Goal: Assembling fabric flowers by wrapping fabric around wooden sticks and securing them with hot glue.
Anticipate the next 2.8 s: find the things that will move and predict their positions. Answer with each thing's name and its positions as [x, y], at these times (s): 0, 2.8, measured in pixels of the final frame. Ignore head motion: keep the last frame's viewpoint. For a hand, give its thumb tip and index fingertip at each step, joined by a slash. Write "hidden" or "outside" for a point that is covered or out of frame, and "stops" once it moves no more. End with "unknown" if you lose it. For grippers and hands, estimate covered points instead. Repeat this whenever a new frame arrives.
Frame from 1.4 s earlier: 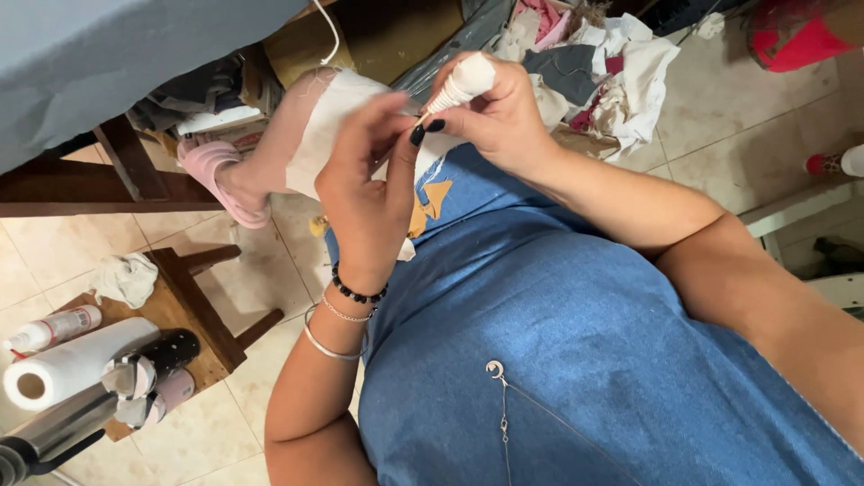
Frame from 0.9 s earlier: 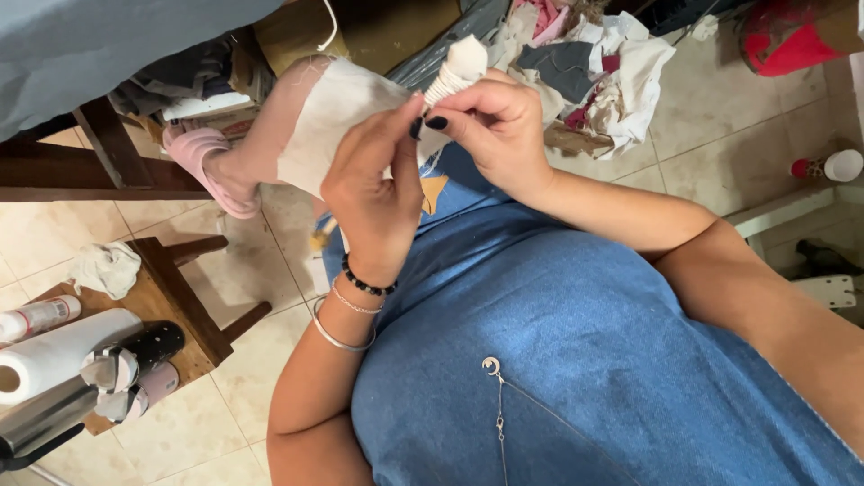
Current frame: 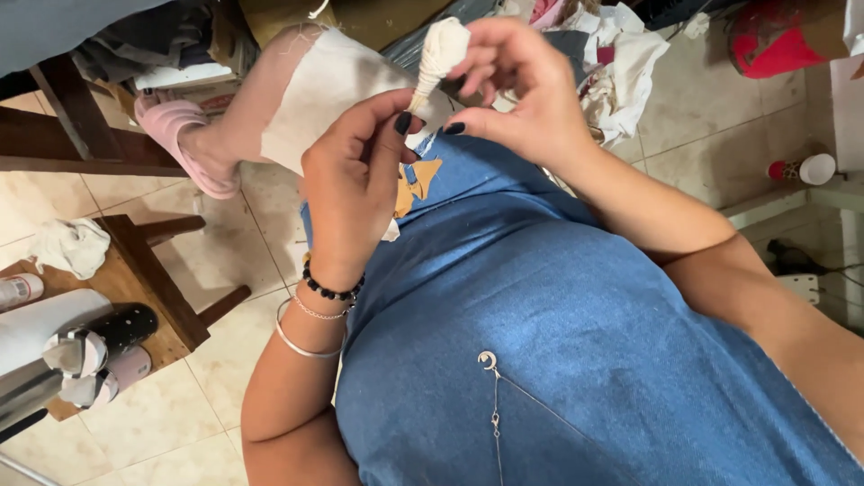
wooden stick with white and yellow fabric buds: [402, 130] outside
left hand: [387, 128]/[417, 101] outside

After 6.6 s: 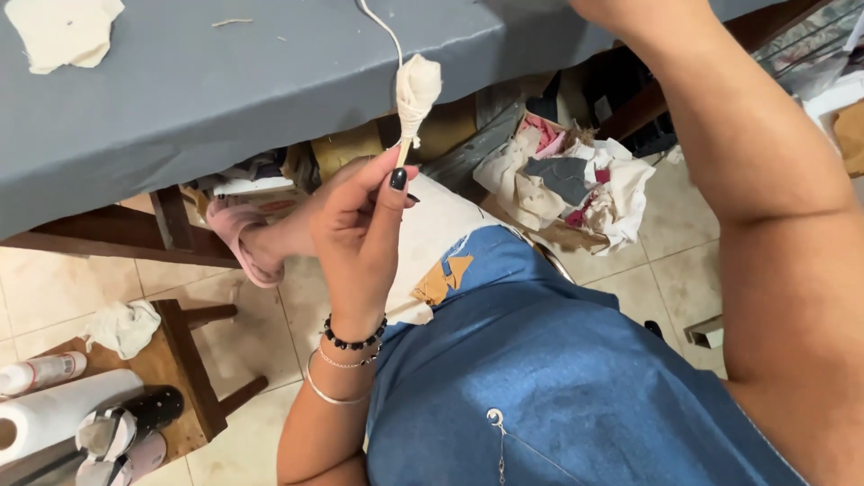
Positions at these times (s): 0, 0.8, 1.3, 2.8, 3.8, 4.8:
wooden stick with white and yellow fabric buds: [402, 154] [397, 127] [361, 135] [344, 156] [351, 204] [361, 246]
metal scissors: hidden hidden outside [434, 210] hidden hidden
left hand: [400, 179]/[395, 152] [395, 144]/[390, 116] [367, 152]/[362, 116] [344, 156]/[320, 140] [342, 203]/[348, 183] [388, 232]/[401, 218]

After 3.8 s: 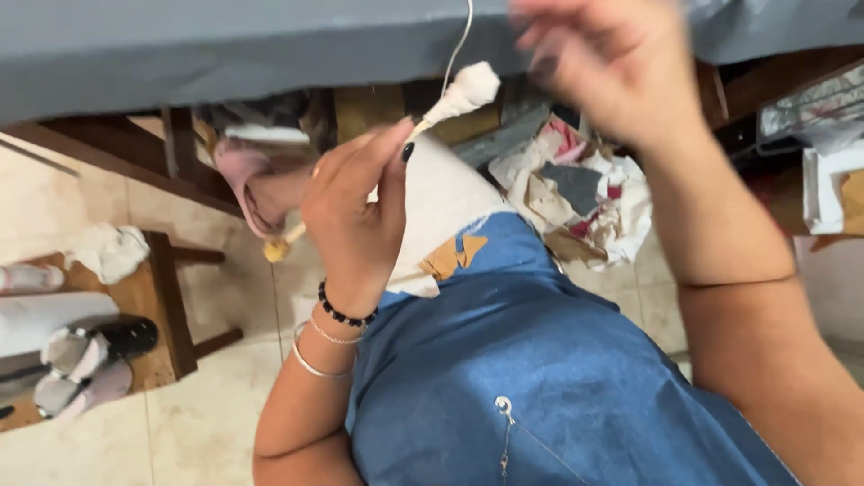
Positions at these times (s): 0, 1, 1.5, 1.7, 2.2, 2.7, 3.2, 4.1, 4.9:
wooden stick with white and yellow fabric buds: [394, 146] [386, 198] [392, 208] [397, 209] [401, 211] [403, 214] [409, 207] [415, 193] [409, 237]
left hand: [384, 143]/[397, 122] [417, 188]/[432, 177] [422, 194]/[430, 189] [423, 193]/[433, 190] [425, 196]/[434, 191] [428, 196]/[437, 193] [423, 191]/[434, 187] [414, 193]/[429, 181] [450, 218]/[457, 215]

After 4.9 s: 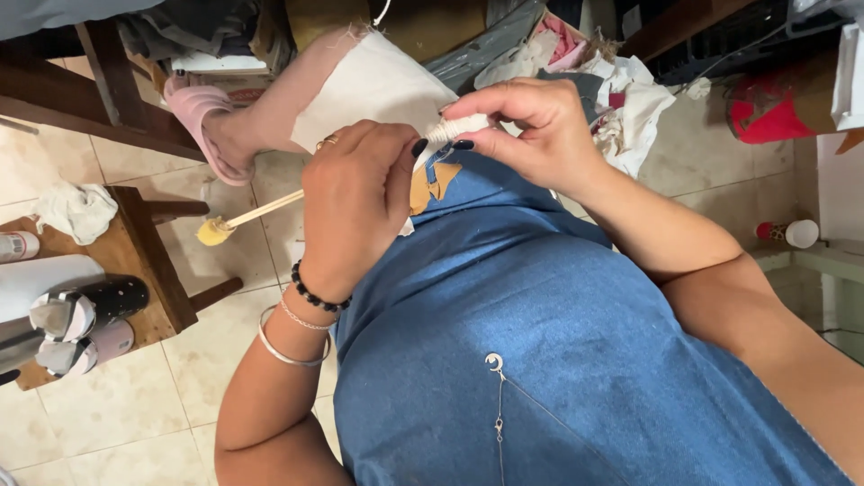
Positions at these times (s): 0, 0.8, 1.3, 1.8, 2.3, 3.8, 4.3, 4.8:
wooden stick with white and yellow fabric buds: [362, 170] [365, 166] [367, 157] [107, 71] [230, 127] [406, 159] [385, 182] [324, 213]
left hand: [406, 144]/[415, 139] [418, 141]/[417, 165] [394, 146]/[401, 148] [234, 104]/[240, 93] [269, 129]/[279, 113] [295, 204]/[296, 185] [404, 177]/[389, 151] [330, 210]/[347, 188]
right hand: [459, 136]/[452, 111] [459, 147]/[454, 119] [470, 139]/[468, 103] outside/[482, 30] [396, 126]/[386, 105] [495, 117]/[497, 109] unknown

